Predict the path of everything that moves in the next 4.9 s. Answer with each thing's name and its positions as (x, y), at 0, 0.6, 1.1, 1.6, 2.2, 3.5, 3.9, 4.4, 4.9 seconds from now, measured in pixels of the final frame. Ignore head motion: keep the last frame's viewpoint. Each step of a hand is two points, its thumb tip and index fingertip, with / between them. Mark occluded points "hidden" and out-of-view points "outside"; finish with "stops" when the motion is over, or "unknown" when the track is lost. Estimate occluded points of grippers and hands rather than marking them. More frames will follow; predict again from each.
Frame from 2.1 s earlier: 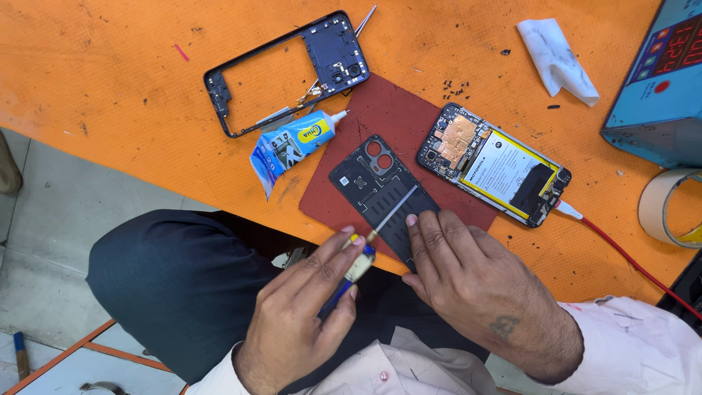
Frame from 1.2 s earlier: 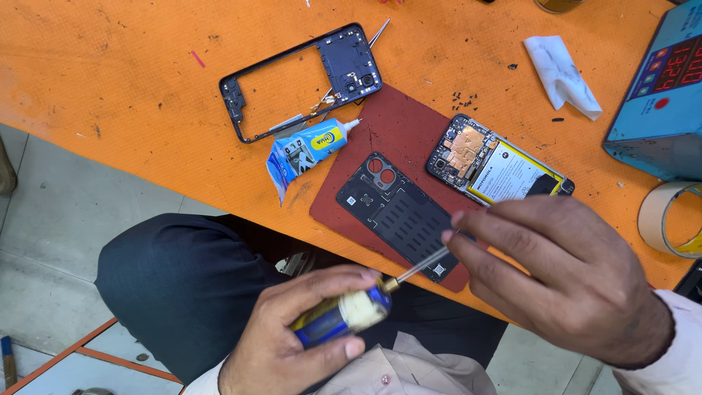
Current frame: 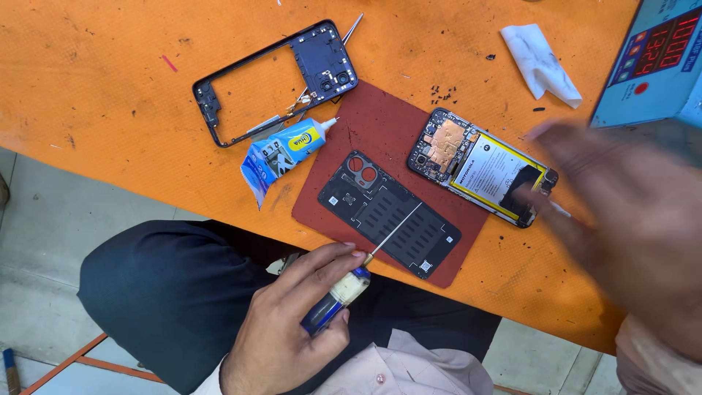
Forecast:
blue electric glue remover tool: (348, 289) (356, 283) (356, 283) (360, 281) (349, 285) (359, 284) (362, 283) (348, 288) (334, 306)
left hand: (342, 318)/(358, 255) (346, 311)/(360, 249) (348, 308)/(359, 248) (353, 306)/(365, 246) (339, 310)/(353, 249) (352, 308)/(364, 247) (354, 306)/(366, 247) (339, 312)/(351, 253) (317, 329)/(339, 269)
right hand: (537, 198)/(553, 145) (428, 282)/(415, 229) (428, 279)/(419, 229) (425, 286)/(415, 233) (423, 284)/(413, 229) (430, 288)/(423, 237) (423, 289)/(416, 233) (419, 290)/(416, 235) (427, 282)/(419, 230)

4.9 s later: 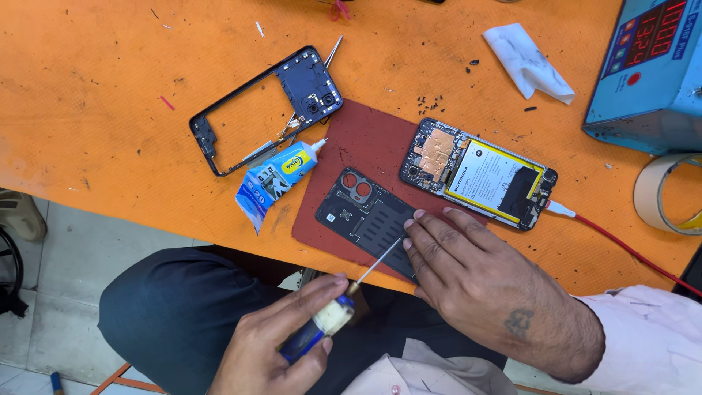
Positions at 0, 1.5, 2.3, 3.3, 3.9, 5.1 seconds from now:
blue electric glue remover tool: (331, 316) (353, 290) (327, 306) (333, 318) (340, 367) (347, 301)
left hand: (316, 340)/(334, 280) (346, 315)/(352, 256) (319, 333)/(331, 273) (333, 353)/(337, 287) outside/(357, 337) (340, 326)/(352, 268)
right hand: (422, 288)/(410, 236) (420, 292)/(409, 237) (421, 294)/(407, 236) (423, 257)/(417, 235) (462, 316)/(456, 287) (417, 312)/(396, 253)

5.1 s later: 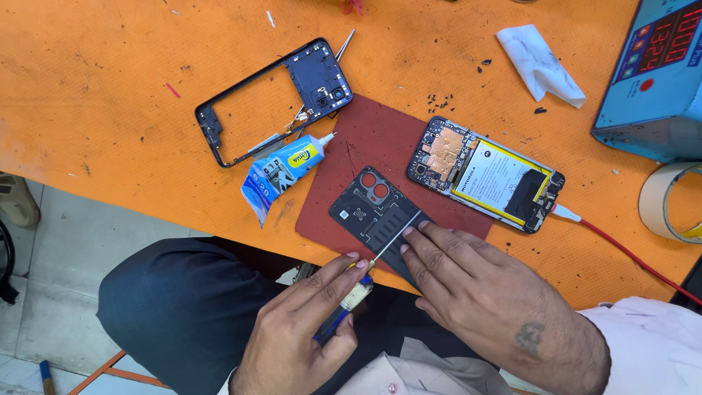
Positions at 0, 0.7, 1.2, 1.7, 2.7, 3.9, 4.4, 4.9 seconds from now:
blue electric glue remover tool: (354, 296) (356, 295) (362, 291) (342, 309) (359, 290) (349, 295) (347, 298) (352, 275)
left hand: (346, 321)/(361, 263) (347, 320)/(359, 265) (352, 316)/(364, 256) (331, 336)/(353, 278) (349, 316)/(360, 257) (338, 321)/(353, 262) (340, 321)/(352, 264) (337, 309)/(354, 244)

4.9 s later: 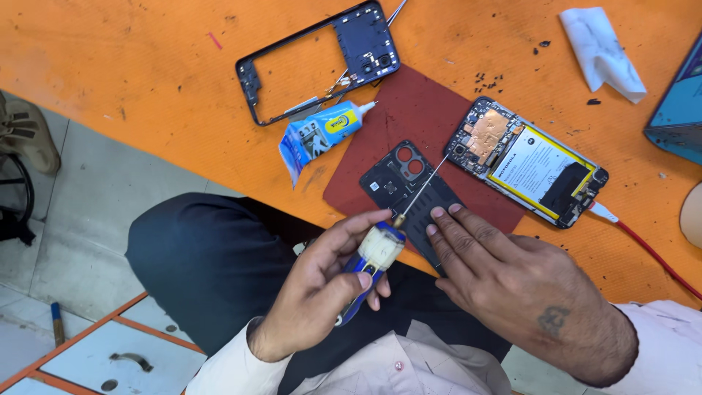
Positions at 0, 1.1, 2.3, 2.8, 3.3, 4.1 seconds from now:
blue electric glue remover tool: (380, 248) (378, 265) (375, 264) (376, 266) (385, 265) (384, 259)
dark phone back cover with camera cutouts: (426, 212) (420, 214) (412, 207) (423, 202) stops
left hand: (363, 279)/(384, 217) (367, 295)/(387, 234) (361, 292)/(386, 235) (368, 293)/(387, 239) (390, 288)/(396, 238) (391, 279)/(397, 231)
right hand: (444, 286)/(437, 228) (449, 285)/(432, 228) (460, 280)/(447, 229) (631, 283)/(642, 271) unknown

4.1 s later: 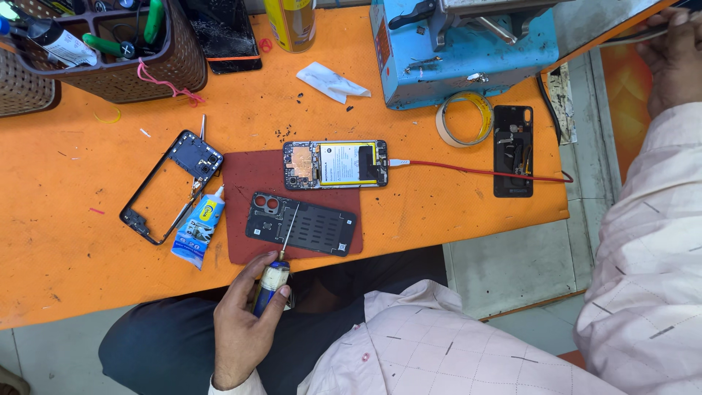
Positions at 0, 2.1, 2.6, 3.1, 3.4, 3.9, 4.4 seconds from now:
blue electric glue remover tool: (273, 279) (269, 281) (307, 296) (489, 285) (406, 300) (437, 299) (406, 308)
black multi-plug charging cable: (634, 37) hidden (553, 271) (570, 302) (540, 300) (503, 246) (546, 334)
left hand: (285, 289)/(271, 256) (272, 307)/(272, 255) (342, 338)/(349, 298) (518, 339)/(516, 319) (433, 347)/(436, 330) (468, 351)/(466, 336) (431, 356)/(430, 338)

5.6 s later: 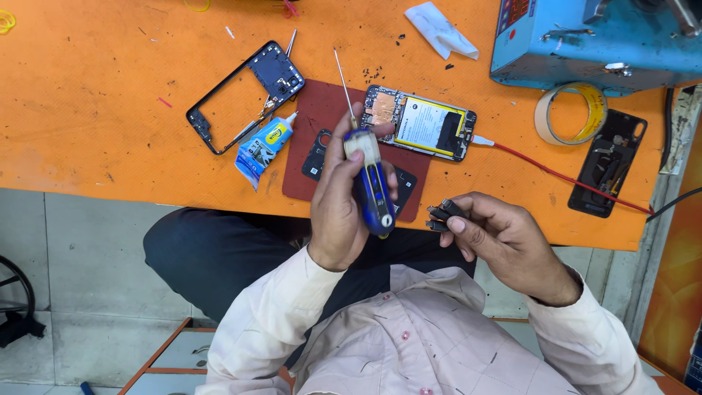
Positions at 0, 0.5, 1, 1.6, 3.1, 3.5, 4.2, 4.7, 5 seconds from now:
blue electric glue remover tool: (364, 156) (363, 144) (362, 150) (361, 154) (368, 128) (372, 95) (388, 1) (386, 6) (390, 8)
black multi-plug charging cable: (458, 218) (449, 214) (448, 219) (446, 219) (447, 217) (445, 150) outside outside (470, 2)
left hand: (357, 156)/(361, 106) (353, 139)/(355, 101) (364, 150)/(346, 103) (373, 156)/(348, 109) (371, 142)/(342, 105) (364, 112)/(344, 92) (376, 12)/(365, 7) (381, 35)/outside (379, 20)/outside
right hand: (458, 224)/(441, 220) (439, 228)/(434, 210) (423, 225)/(425, 211) (423, 225)/(424, 210) (434, 217)/(434, 212) (457, 157)/(458, 159) (471, 1)/outside (484, 0)/outside outside

